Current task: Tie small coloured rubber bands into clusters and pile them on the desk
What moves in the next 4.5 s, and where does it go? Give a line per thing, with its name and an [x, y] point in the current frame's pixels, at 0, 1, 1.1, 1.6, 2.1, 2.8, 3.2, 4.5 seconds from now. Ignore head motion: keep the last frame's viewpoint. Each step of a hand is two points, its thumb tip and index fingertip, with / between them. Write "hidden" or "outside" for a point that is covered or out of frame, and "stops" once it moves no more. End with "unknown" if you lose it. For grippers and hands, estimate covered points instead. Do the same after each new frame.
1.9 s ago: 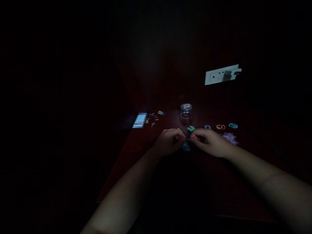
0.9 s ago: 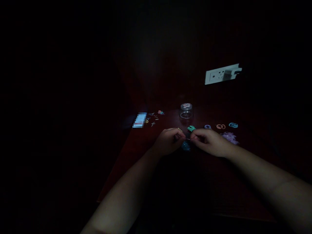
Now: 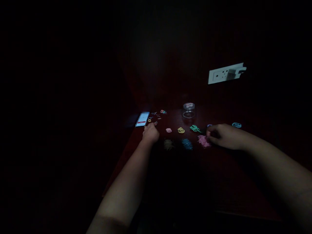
small yellowish rubber band: hidden hidden hidden [189, 130] [193, 133] stops
left hand: [156, 130]/[156, 124] [156, 129]/[157, 125] [156, 129]/[157, 125] [183, 131]/[186, 130] [190, 134]/[192, 132] [191, 136]/[191, 136] stops
right hand: [207, 138]/[210, 140] [205, 130]/[206, 133] [205, 129]/[206, 133] [195, 136]/[195, 136] [194, 136]/[197, 140] [194, 137]/[196, 141] [194, 134]/[191, 137] [195, 134]/[194, 136]

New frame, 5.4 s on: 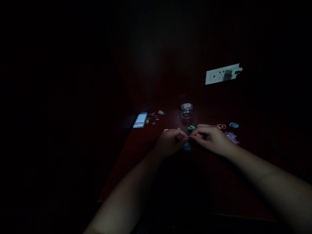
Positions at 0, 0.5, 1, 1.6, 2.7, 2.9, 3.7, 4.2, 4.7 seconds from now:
left hand: [187, 139]/[187, 139] [185, 136]/[185, 136] [186, 138]/[185, 136] [185, 137]/[185, 138] [163, 143]/[163, 142] [163, 143]/[163, 142] [153, 130]/[153, 126] stops

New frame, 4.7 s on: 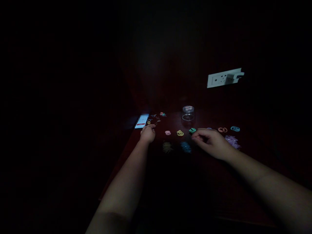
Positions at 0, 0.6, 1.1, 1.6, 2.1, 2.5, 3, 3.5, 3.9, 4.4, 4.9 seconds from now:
small yellowish rubber band: hidden hidden [191, 133] [189, 136] [189, 139] stops
left hand: [154, 130]/[156, 126] [155, 126]/[158, 122] [186, 139]/[194, 135] [188, 140]/[189, 136] [188, 140]/[187, 139] stops
right hand: [193, 139]/[195, 142] [192, 139]/[193, 142] [192, 136]/[191, 134] [192, 138]/[192, 141] [191, 141]/[192, 143] stops

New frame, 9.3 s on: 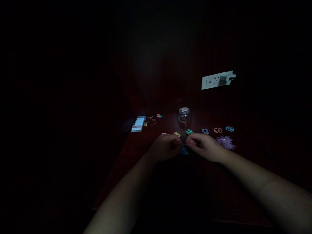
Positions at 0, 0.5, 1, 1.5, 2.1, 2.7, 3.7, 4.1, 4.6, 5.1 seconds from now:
left hand: [181, 147]/[181, 148] [184, 149]/[182, 147] [172, 143]/[173, 144] [163, 150]/[163, 149] [156, 135]/[155, 131] [155, 130]/[154, 127] [186, 137]/[186, 135] stops
right hand: [187, 145]/[189, 147] [188, 146]/[189, 148] [188, 147]/[190, 149] [187, 146]/[190, 149] [187, 146]/[190, 148] [188, 146]/[191, 149] [188, 138]/[189, 139] [188, 138]/[192, 142] stops

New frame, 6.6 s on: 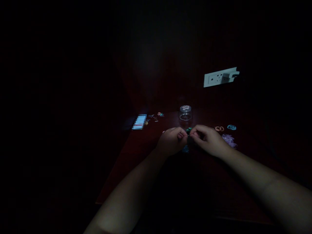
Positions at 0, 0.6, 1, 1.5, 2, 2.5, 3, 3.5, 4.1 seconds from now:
left hand: [186, 137]/[186, 138] [186, 137]/[185, 137] [185, 137]/[185, 138] [185, 137]/[185, 137] [185, 137]/[184, 137] [185, 138]/[184, 137] [185, 138]/[184, 138] [160, 143]/[161, 144] [162, 148]/[162, 147]

